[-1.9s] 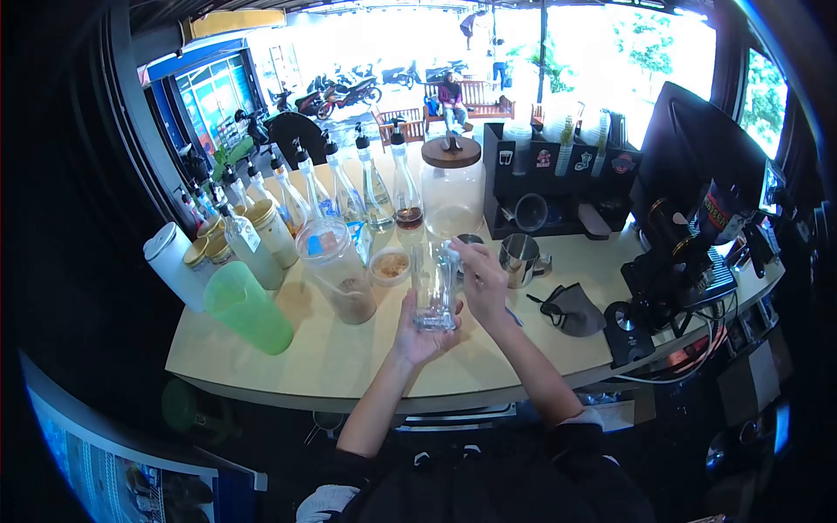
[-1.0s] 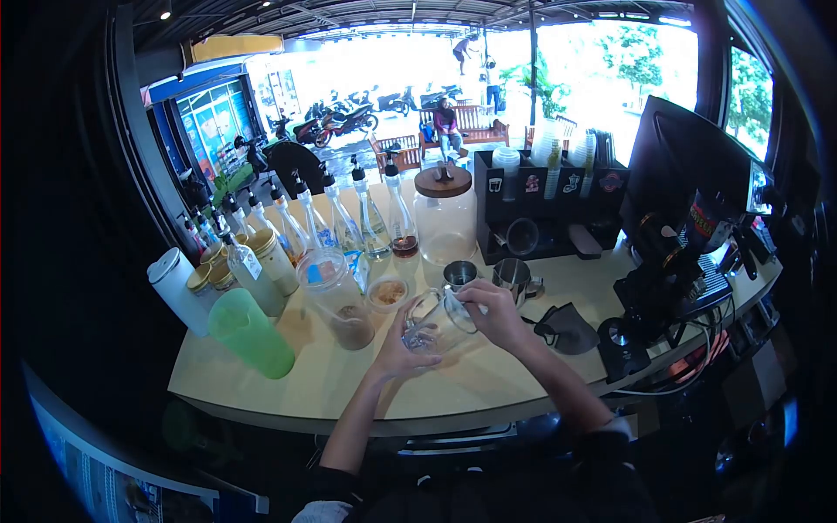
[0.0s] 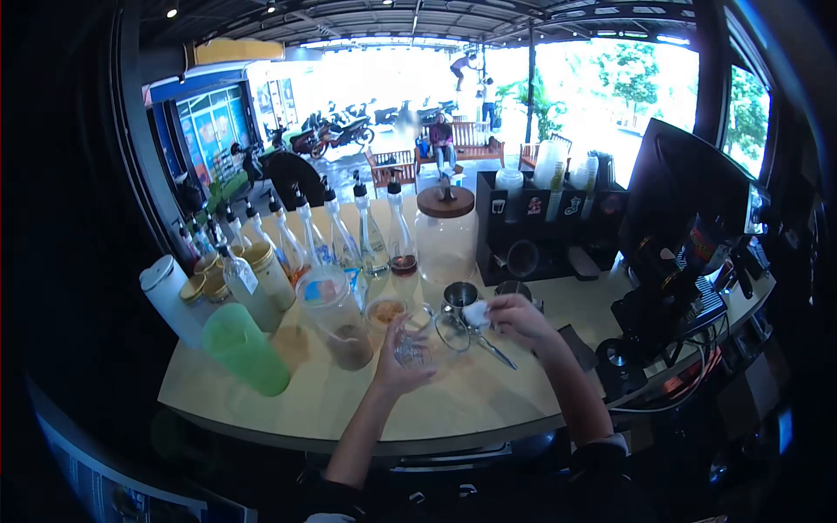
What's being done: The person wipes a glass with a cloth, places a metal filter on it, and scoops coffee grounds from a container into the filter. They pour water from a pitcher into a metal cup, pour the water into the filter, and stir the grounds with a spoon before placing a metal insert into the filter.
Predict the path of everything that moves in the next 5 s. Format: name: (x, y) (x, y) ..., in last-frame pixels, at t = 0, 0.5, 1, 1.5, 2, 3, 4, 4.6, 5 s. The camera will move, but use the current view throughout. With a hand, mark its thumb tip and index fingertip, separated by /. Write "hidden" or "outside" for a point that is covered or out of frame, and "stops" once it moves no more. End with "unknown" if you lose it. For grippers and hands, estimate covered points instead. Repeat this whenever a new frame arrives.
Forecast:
clear glass mug: (432, 335) (431, 340) (426, 346) (424, 341) (420, 341) (428, 342) (413, 336) stops
white wiping cloth: (476, 314) (437, 312) (447, 332) (430, 353) (436, 341) (460, 333) (472, 327) (516, 357) (538, 356)
left hand: (434, 367)/(406, 310) (440, 363)/(404, 312) (430, 367)/(407, 317) (433, 362)/(401, 316) (436, 363)/(395, 315) (438, 364)/(400, 317) (439, 351)/(389, 322) (504, 355)/(506, 351) (532, 346)/(529, 332)
right hand: (481, 313)/(472, 311) (448, 312)/(437, 303) (455, 349)/(442, 329) (447, 367)/(435, 351) (442, 342)/(433, 339) (478, 311)/(462, 316) (486, 304)/(479, 303) (534, 335)/(530, 335) (550, 346)/(539, 340)

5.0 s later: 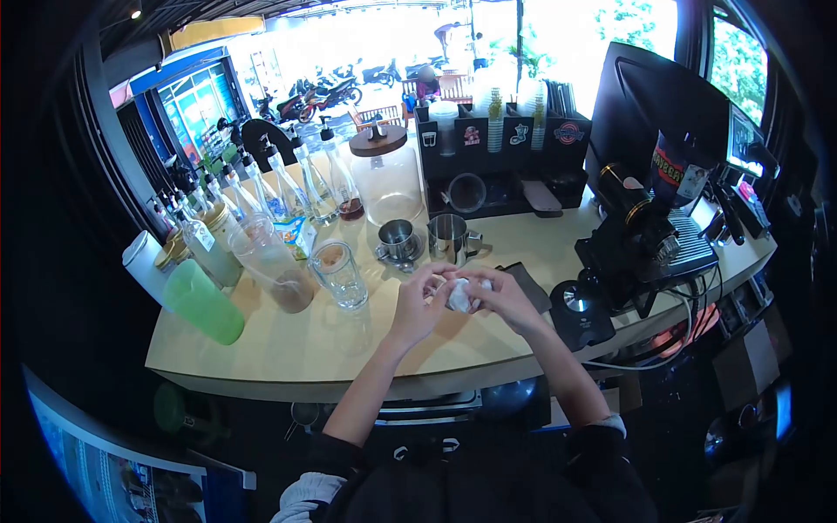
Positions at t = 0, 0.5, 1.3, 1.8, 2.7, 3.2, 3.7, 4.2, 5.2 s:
white wiping cloth: (464, 293) (464, 279) (434, 281) (380, 278) (480, 275) (528, 245) (540, 239) stops
left hand: (453, 280)/(451, 266) (449, 267)/(451, 259) (424, 276)/(416, 259) (365, 271)/(358, 263) (469, 262)/(464, 253) (512, 265)/(505, 240) (515, 267)/(515, 247) (418, 267)/(414, 244) (351, 282)/(329, 247)
right hand: (470, 280)/(462, 274) (475, 269)/(469, 270) (443, 279)/(443, 267) (378, 295)/(379, 286) (485, 274)/(489, 268) (539, 248)/(545, 226) (518, 256)/(524, 241) (509, 247)/(506, 240) (394, 241)/(393, 209)

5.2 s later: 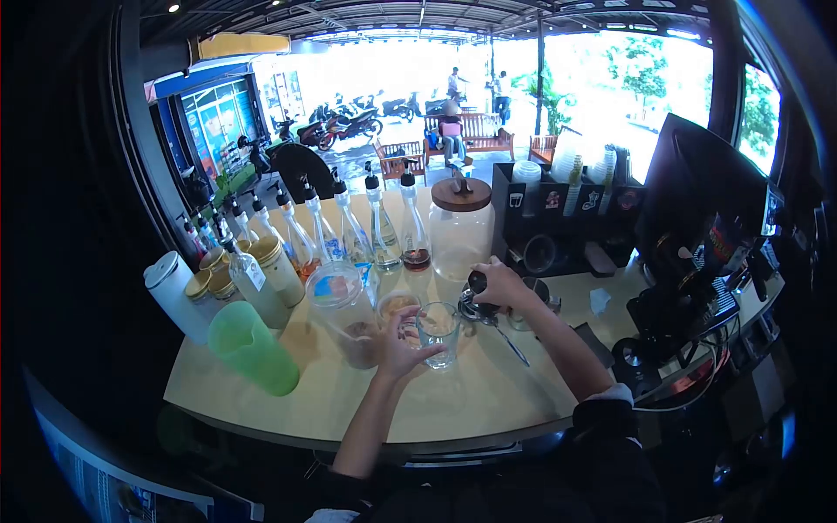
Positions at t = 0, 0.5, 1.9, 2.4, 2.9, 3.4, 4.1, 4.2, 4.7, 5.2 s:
clear glass mug: (437, 335) (441, 335) (441, 354) (443, 353) (443, 350) stops
metal coffee drip filter: (477, 293) (474, 281) (433, 311) (438, 309) (446, 306) (446, 306) (446, 304) (445, 304) (446, 303) (450, 308)
left hand: (445, 344)/(416, 305) (444, 348)/(420, 313) (443, 348)/(422, 314) (443, 349)/(418, 314) (451, 347)/(418, 307) (449, 345)/(407, 302) (459, 328)/(426, 275) (455, 328)/(424, 273) (457, 322)/(421, 271) (457, 333)/(425, 270)
right hand: (477, 301)/(474, 267) (476, 293)/(473, 258) (425, 323)/(425, 278) (435, 330)/(425, 265) (458, 328)/(471, 265) (548, 300)/(549, 292) (504, 342)/(509, 338) stops

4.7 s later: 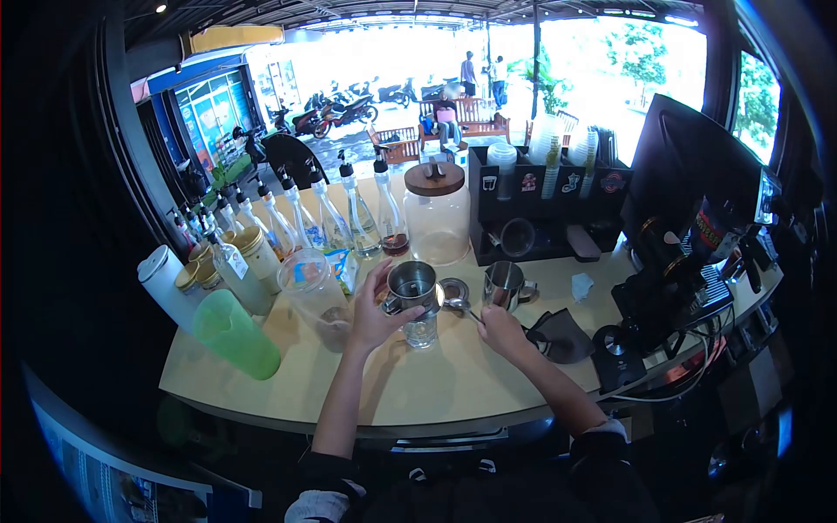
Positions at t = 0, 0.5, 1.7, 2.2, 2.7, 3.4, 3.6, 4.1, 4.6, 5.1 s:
clear plastic container of coffee grounds: (318, 299) (318, 299) (318, 299) (318, 299) (318, 299) (328, 299) (332, 315) (335, 316) (330, 319) (336, 322)
left hand: (422, 306)/(387, 256) (421, 317)/(388, 255) (401, 321)/(385, 292) (357, 387)/(353, 340) (301, 332)/(279, 307) (321, 312)/(317, 278) (324, 312)/(317, 289) (339, 328)/(315, 291) (349, 332)/(308, 300) (355, 336)/(313, 299)
right hand: (479, 320)/(486, 319) (477, 320)/(484, 317) (397, 360)/(403, 322) (344, 389)/(329, 375) (317, 370)/(325, 362) (297, 341)/(299, 326) (312, 356)/(317, 345) (316, 363)/(322, 354) (323, 349)/(329, 339) (323, 331)/(334, 313)

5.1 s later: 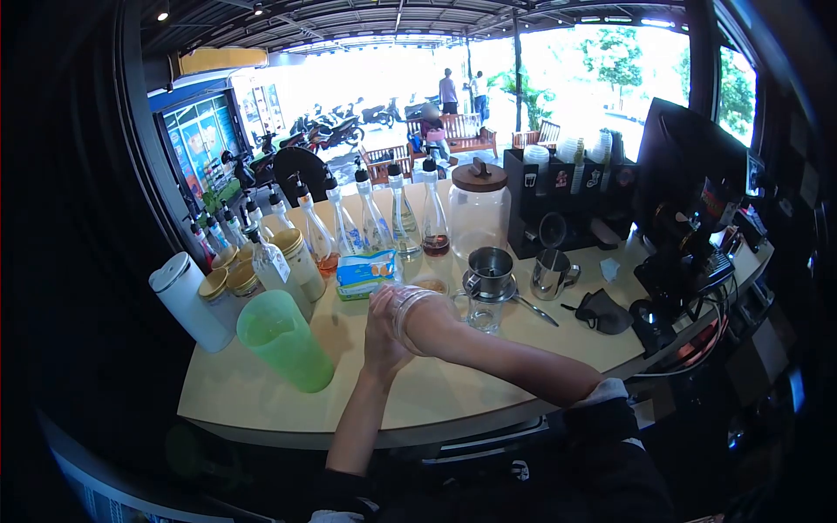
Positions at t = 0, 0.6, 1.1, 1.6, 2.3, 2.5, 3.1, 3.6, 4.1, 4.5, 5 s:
clear plastic container of coffee grounds: (413, 314) (407, 307) (402, 314) (398, 311) (406, 305) (405, 305) (408, 304) (406, 303) (408, 303) (403, 300) (390, 295)
translucent plastic spoon: hidden hidden hidden hidden (410, 313) (411, 314) (417, 310) (417, 310) (419, 310) (441, 275) (497, 244)
left hand: (429, 328)/(391, 289) (426, 325)/(384, 288) (424, 325)/(373, 290) (420, 323)/(370, 288) (418, 316)/(375, 283) (417, 314)/(373, 282) (417, 314)/(374, 283) (419, 314)/(376, 282) (419, 315)/(374, 285) (428, 325)/(381, 284) (421, 315)/(372, 280)
right hand: (399, 325)/(403, 307) (412, 330)/(413, 323) (397, 325)/(400, 317) (405, 328)/(403, 327) (435, 300)/(432, 302) (439, 301)/(436, 302) (445, 299)/(441, 297) (449, 298)/(444, 298) (443, 304)/(442, 300) (465, 269)/(462, 267) (523, 238)/(519, 235)

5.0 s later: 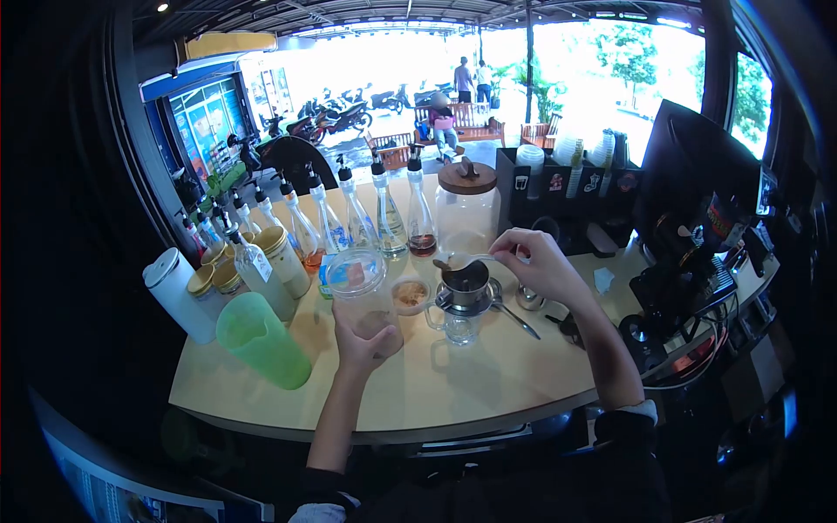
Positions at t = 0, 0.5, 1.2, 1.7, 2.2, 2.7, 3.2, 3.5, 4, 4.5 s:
translucent plastic spoon: (468, 259) (492, 261) (495, 262) (490, 256) (497, 258) (498, 259) (489, 263) (488, 267) (488, 269) (404, 243)
left hand: (393, 324)/(346, 284) (459, 315)/(431, 278) (474, 313)/(444, 274) (472, 314)/(442, 278) (473, 315)/(442, 276) (473, 313)/(443, 276) (473, 314)/(444, 276) (472, 315)/(443, 276) (472, 313)/(438, 267) (430, 325)/(411, 289)
right hand: (497, 254)/(494, 250) (520, 259)/(520, 257) (517, 265)/(518, 261) (516, 262)/(514, 255) (526, 265)/(523, 257) (525, 268)/(523, 259) (524, 280)/(514, 267) (527, 286)/(513, 273) (529, 291)/(515, 275) (457, 251)/(439, 239)

